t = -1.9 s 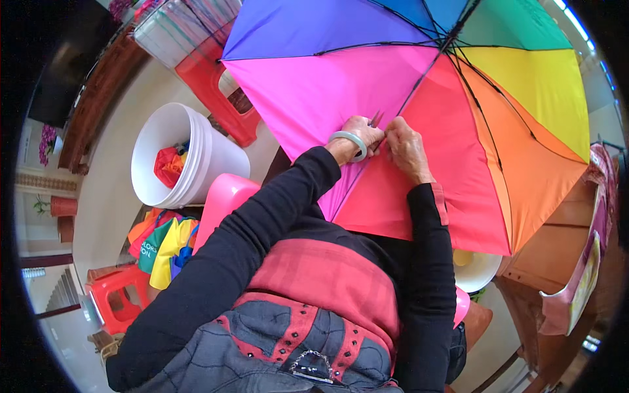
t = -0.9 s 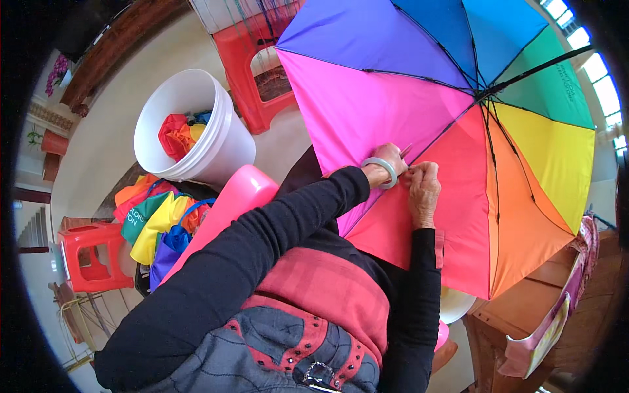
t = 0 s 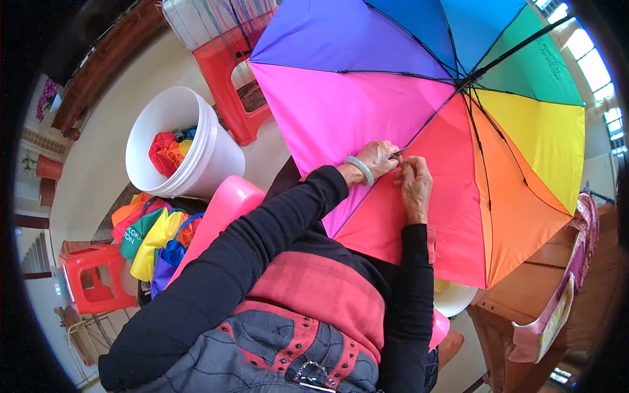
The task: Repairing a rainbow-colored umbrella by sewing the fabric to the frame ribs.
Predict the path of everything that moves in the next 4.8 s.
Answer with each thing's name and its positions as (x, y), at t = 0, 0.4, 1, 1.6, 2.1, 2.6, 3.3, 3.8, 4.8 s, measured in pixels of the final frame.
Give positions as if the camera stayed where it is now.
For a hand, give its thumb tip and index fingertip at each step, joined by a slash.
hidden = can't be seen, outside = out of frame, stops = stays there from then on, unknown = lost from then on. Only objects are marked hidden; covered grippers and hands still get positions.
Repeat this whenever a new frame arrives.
thread snips: (395, 154) (394, 153) (387, 146) (384, 147) (381, 155) (380, 155) (379, 156) (382, 156) (394, 105)
threaded sewing needle: (401, 162) (400, 162) (400, 160) (390, 157) (389, 156) (389, 159) (387, 159) (388, 158) hidden
left hand: (397, 161)/(395, 158) (396, 160)/(391, 158) (392, 154)/(383, 160) (386, 156)/(382, 159) (373, 161)/(366, 155) (379, 165)/(367, 161) (380, 164)/(368, 159) (382, 159)/(371, 156) (405, 119)/(399, 124)
right hand: (407, 164)/(404, 163) (405, 162)/(403, 162) (404, 160)/(401, 160) (391, 160)/(390, 160) (392, 159)/(391, 161) (392, 159)/(392, 161) (392, 159)/(391, 160) (392, 159)/(391, 160) (458, 140)/(461, 127)

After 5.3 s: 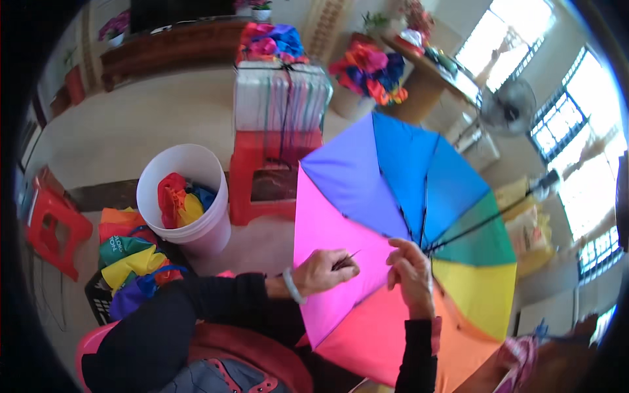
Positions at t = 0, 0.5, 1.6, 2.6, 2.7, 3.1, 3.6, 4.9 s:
thread snips: (342, 261) (270, 219) (232, 201) (245, 238) (246, 237) (249, 240) (252, 239) (261, 244)
threaded sewing needle: hidden hidden (247, 173) (285, 68) (285, 70) (284, 71) hidden hidden
left hand: (353, 273)/(351, 271) (289, 221)/(294, 225) (248, 198)/(253, 204) (255, 236)/(259, 239) (256, 235)/(259, 239) (258, 237)/(263, 242) (262, 239)/(265, 243) (269, 243)/(272, 245)
right hand: (395, 256)/(390, 242) (316, 150)/(310, 140) (262, 172)/(254, 164) (288, 67)/(290, 66) (288, 69)/(289, 66) (287, 71)/(288, 69) (256, 70)/(257, 66) (248, 75)/(248, 73)

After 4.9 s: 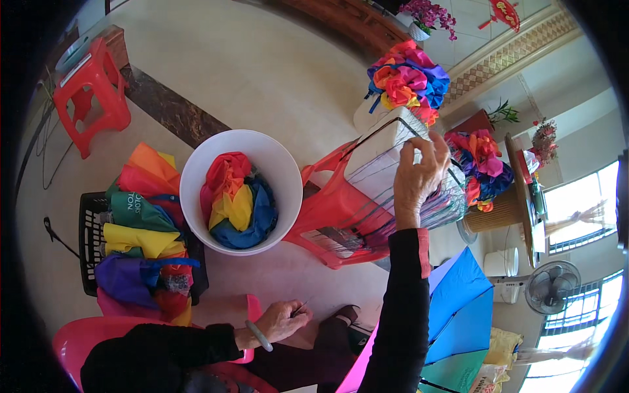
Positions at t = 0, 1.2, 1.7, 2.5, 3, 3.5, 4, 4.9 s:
rainbow umbrella: (447, 339) (447, 339) (447, 339) (386, 364) (401, 358) stops
thread snips: (297, 310) (384, 361) outside (354, 365) (347, 371) (354, 359) (360, 358) (346, 354)
threaded sewing needle: (409, 141) (403, 378) outside hidden hidden hidden hidden hidden
left hand: (306, 318)/(305, 317) (393, 376)/(390, 372) outside (346, 364)/(347, 357) (339, 373)/(340, 364) (353, 353)/(351, 348) (356, 357)/(352, 352) (324, 356)/(321, 355)
right hand: (410, 145)/(412, 143) (415, 379)/(413, 378) outside outside outside outside outside (364, 392)/(362, 390)

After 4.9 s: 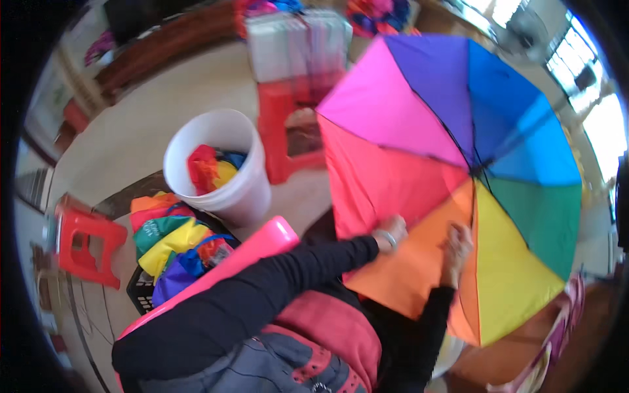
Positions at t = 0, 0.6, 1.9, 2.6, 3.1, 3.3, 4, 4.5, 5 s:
rainbow umbrella: (464, 182) (454, 188) (447, 188) (444, 193) (443, 190) (446, 187) (455, 187) (450, 188) (441, 195)
thread snips: (405, 208) (395, 211) (392, 206) (385, 202) (390, 203) (387, 202) (394, 210) (391, 205) hidden
threaded sewing needle: hidden (426, 232) (411, 224) (409, 228) (397, 224) (398, 221) (410, 236) (404, 231) hidden
left hand: (395, 231)/(392, 234) (396, 219)/(390, 227) (397, 216)/(392, 221) (394, 209)/(391, 215) (396, 212)/(391, 215) (395, 213)/(391, 217) (401, 220)/(393, 226) (396, 214)/(391, 221) (396, 213)/(393, 217)
right hand: (450, 223)/(448, 223) (415, 228)/(415, 230) (403, 224)/(402, 224) (414, 225)/(409, 228) (399, 223)/(394, 223) (401, 221)/(400, 224) (417, 230)/(415, 232) (411, 229)/(413, 230) (386, 219)/(391, 226)

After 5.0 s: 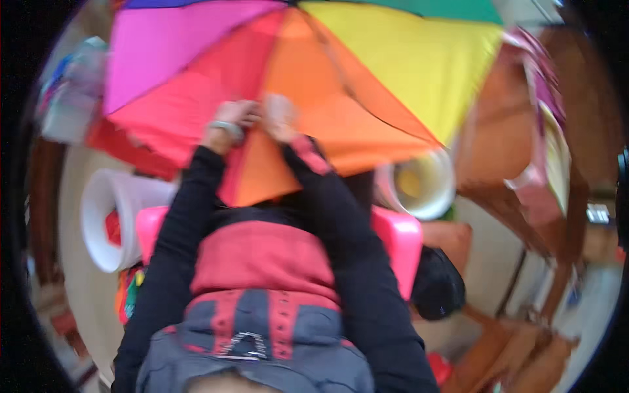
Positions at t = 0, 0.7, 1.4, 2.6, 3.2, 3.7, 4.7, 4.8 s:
rainbow umbrella: (293, 49) (288, 44) (291, 38) (291, 33) (287, 26) (293, 17) (291, 10) (295, 11)
thread snips: hidden hidden (233, 104) (247, 102) (247, 100) (246, 92) (244, 78) (252, 78)
threaded sewing needle: hidden hidden (269, 107) (272, 108) (293, 89) (282, 34) (293, 69) (295, 68)
left hand: (257, 102)/(257, 107) (247, 102)/(246, 107) (245, 99)/(248, 105) (262, 103)/(262, 108) (264, 107)/(261, 110) (255, 81)/(254, 76) (252, 86)/(247, 91) (253, 87)/(247, 89)
right hand: (253, 115)/(265, 115) (250, 110)/(257, 108) (273, 107)/(270, 111) (280, 96)/(280, 97) (300, 67)/(300, 70) (291, 17)/(288, 21) (297, 64)/(301, 64) (301, 64)/(305, 63)

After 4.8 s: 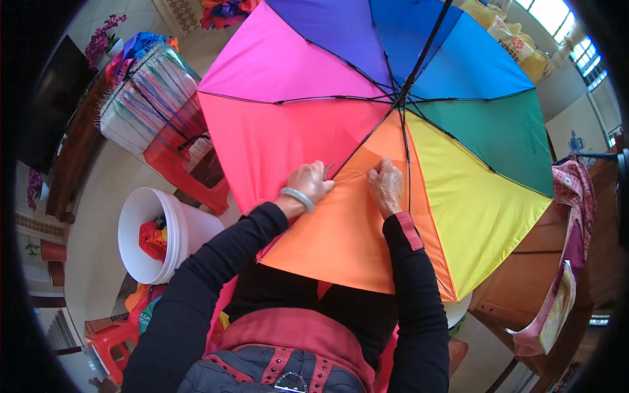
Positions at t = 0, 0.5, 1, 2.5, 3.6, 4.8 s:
rainbow umbrella: (390, 118) (392, 119) (385, 121) (380, 126) (388, 134) (379, 119)
thread snips: (327, 169) (319, 161) (311, 153) (322, 166) hidden (351, 177)
threaded sewing needle: (370, 172) (378, 152) (339, 176) (390, 169) (325, 175) hidden
left hand: (326, 180)/(320, 178) (332, 176)/(328, 171) (329, 160)/(327, 162) (322, 177)/(320, 173) (312, 176)/(309, 177) (345, 189)/(337, 189)
right hand: (377, 170)/(380, 169) (403, 139)/(403, 140) (348, 173)/(345, 171) (403, 152)/(399, 150) (324, 177)/(330, 174) (492, 234)/(491, 232)

